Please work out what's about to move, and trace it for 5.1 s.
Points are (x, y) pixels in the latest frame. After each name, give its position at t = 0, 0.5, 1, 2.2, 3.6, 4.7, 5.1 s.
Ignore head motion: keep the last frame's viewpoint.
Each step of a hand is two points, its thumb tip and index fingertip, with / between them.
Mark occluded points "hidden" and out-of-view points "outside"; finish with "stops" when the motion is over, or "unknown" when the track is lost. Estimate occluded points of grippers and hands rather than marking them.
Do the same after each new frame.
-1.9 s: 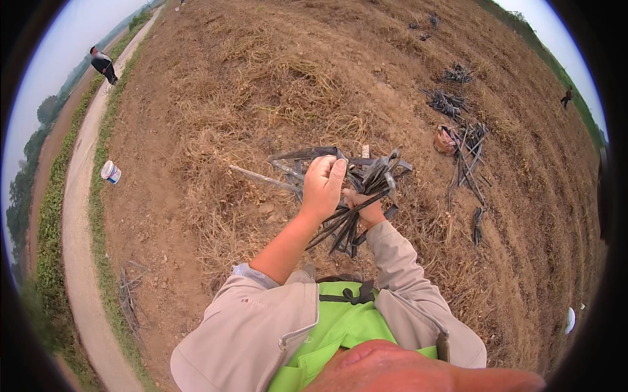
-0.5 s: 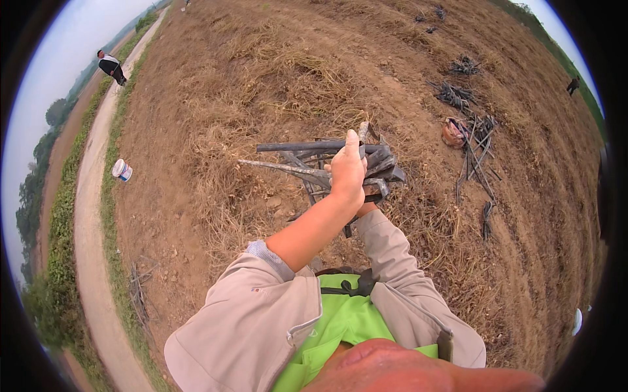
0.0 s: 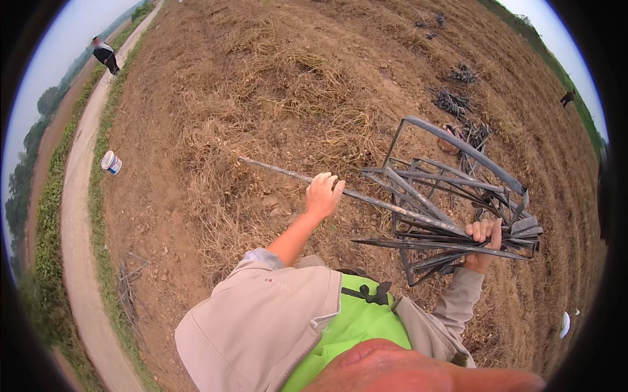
bundle of black irrigation tape: (469, 227) (549, 292) (407, 201) (547, 311) (381, 190) (381, 187) (373, 178)
left hand: (342, 184)/(334, 177) (350, 193)/(338, 207) (399, 157)/(402, 178) (331, 212)/(327, 212) (384, 161)/(385, 158) (380, 170)/(375, 152) (342, 160)/(335, 132)
right hand: (501, 220)/(490, 236) (565, 282)/(557, 289) (384, 202)/(388, 197) (569, 302)/(562, 310) (360, 186)/(363, 176) (363, 180)/(367, 176) (357, 180)/(363, 168)

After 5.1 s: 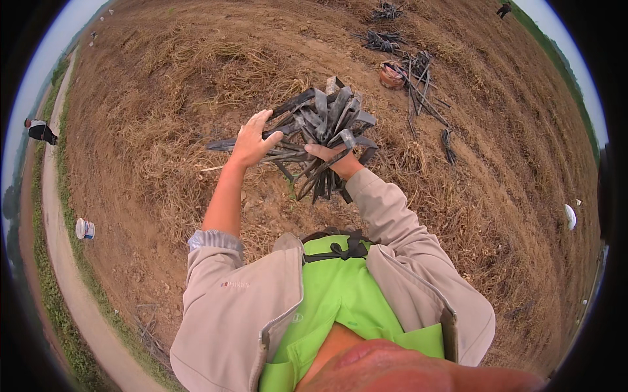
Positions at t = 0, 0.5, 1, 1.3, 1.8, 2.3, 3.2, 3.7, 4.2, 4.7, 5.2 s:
bundle of black irrigation tape: (322, 139) (293, 134) (259, 124) (229, 127) (223, 119) (241, 111) (253, 123) (259, 119) (284, 113) (274, 160) (259, 137)
left hand: (284, 134)/(269, 110) (307, 169)/(288, 140) (261, 136)/(259, 132) (244, 136)/(240, 130) (233, 129)/(227, 111) (246, 111)/(244, 106) (268, 124)/(257, 123) (267, 122)/(264, 121) (259, 160)/(253, 142) (220, 151)/(219, 151) (240, 155)/(235, 159)
right hand: (306, 148)/(308, 134) (269, 141)/(272, 136) (249, 140)/(253, 123) (280, 110)/(293, 69) (243, 118)/(238, 93) (257, 140)/(252, 112) (256, 135)/(263, 128) (262, 132)/(264, 125) (273, 126)/(277, 116) (283, 161)/(279, 155) (270, 148)/(276, 140)

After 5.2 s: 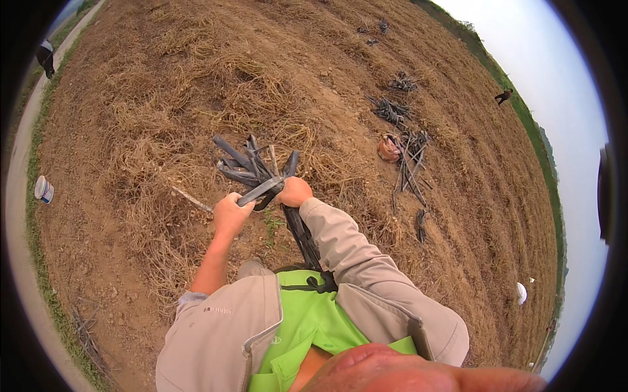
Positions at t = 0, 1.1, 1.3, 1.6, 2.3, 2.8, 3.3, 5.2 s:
bundle of black irrigation tape: (275, 188) (310, 167) (305, 188) (293, 212) (273, 192) (289, 163) (270, 195) (287, 184)
left hand: (254, 203)/(245, 203) (287, 212)/(281, 200) (258, 205)/(258, 199) (232, 157)/(228, 157) (238, 187)/(237, 185) (273, 197)/(266, 194) (218, 166)/(214, 165) (244, 196)/(246, 187)
right hand: (280, 201)/(287, 194) (306, 177)/(307, 169) (320, 199)/(315, 188) (301, 209)/(300, 208) (298, 208)/(291, 193) (296, 177)/(297, 174) (294, 201)/(291, 194) (308, 201)/(303, 187)

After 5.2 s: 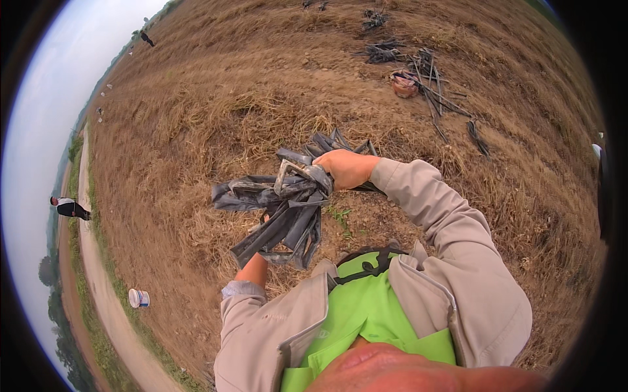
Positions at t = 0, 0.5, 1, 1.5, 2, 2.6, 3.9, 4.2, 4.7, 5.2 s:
bundle of black irrigation tape: (312, 183) (310, 167) (311, 189) (313, 163) (318, 204) (341, 142) (353, 172) (335, 183) (329, 151) (336, 183)
left hand: (289, 212)/(288, 203) (306, 202)/(297, 192) (279, 206)/(277, 202) (320, 203)/(309, 192) (259, 194)/(260, 188) (333, 201)/(330, 192) (303, 176)/(303, 171) (283, 154)/(282, 151) (336, 194)/(338, 196) (289, 179)/(280, 178)
right hand: (331, 190)/(318, 181) (327, 175)/(327, 171) (326, 190)/(317, 185) (330, 172)/(329, 167) (335, 199)/(322, 198) (343, 155)/(333, 144) (358, 177)/(346, 169) (353, 173)/(349, 169) (331, 162)/(333, 154) (347, 181)/(334, 175)

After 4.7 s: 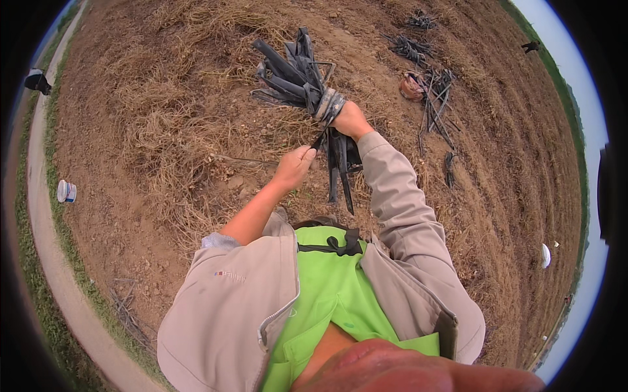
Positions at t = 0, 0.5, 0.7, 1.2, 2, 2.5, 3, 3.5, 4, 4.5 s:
bundle of black irrigation tape: (327, 108) (319, 142) (310, 126) (324, 103) (343, 96) (311, 147) (314, 121) (329, 120) (306, 131) (318, 121)
left hand: (313, 153)/(313, 154) (271, 115)/(262, 109) (282, 97)/(265, 90) (284, 152)/(287, 147) (297, 148)/(299, 144) (273, 105)/(272, 99) (285, 128)/(280, 124) (284, 146)/(278, 144) (287, 147)/(283, 147) (271, 112)/(266, 104)
right hand: (324, 119)/(328, 112) (333, 146)/(324, 134) (321, 131)/(321, 128) (323, 122)/(321, 105) (337, 112)/(339, 101) (331, 143)/(325, 139) (322, 132)/(324, 128) (335, 134)/(338, 129) (320, 147)/(313, 130) (319, 132)/(320, 130)

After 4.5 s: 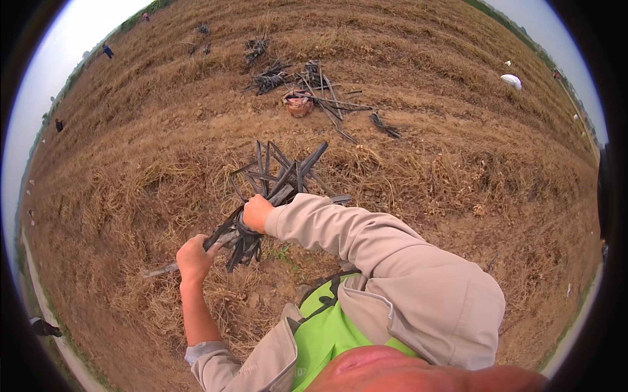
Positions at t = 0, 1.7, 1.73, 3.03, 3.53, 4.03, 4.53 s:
bundle of black irrigation tape: (249, 218) (226, 249) (220, 248) (172, 287) (178, 278) (192, 261) (194, 254)
left hand: (213, 246)/(205, 243) (246, 268)/(234, 250) (247, 266)/(234, 249) (185, 297)/(186, 286) (190, 294)/(191, 282) (201, 276)/(208, 265) (200, 264)/(208, 258)
right hand: (258, 223)/(258, 221) (238, 261)/(219, 257) (236, 262)/(218, 258) (240, 208)/(243, 225) (218, 219)/(239, 238) (233, 155)/(212, 169) (251, 244)/(248, 243)

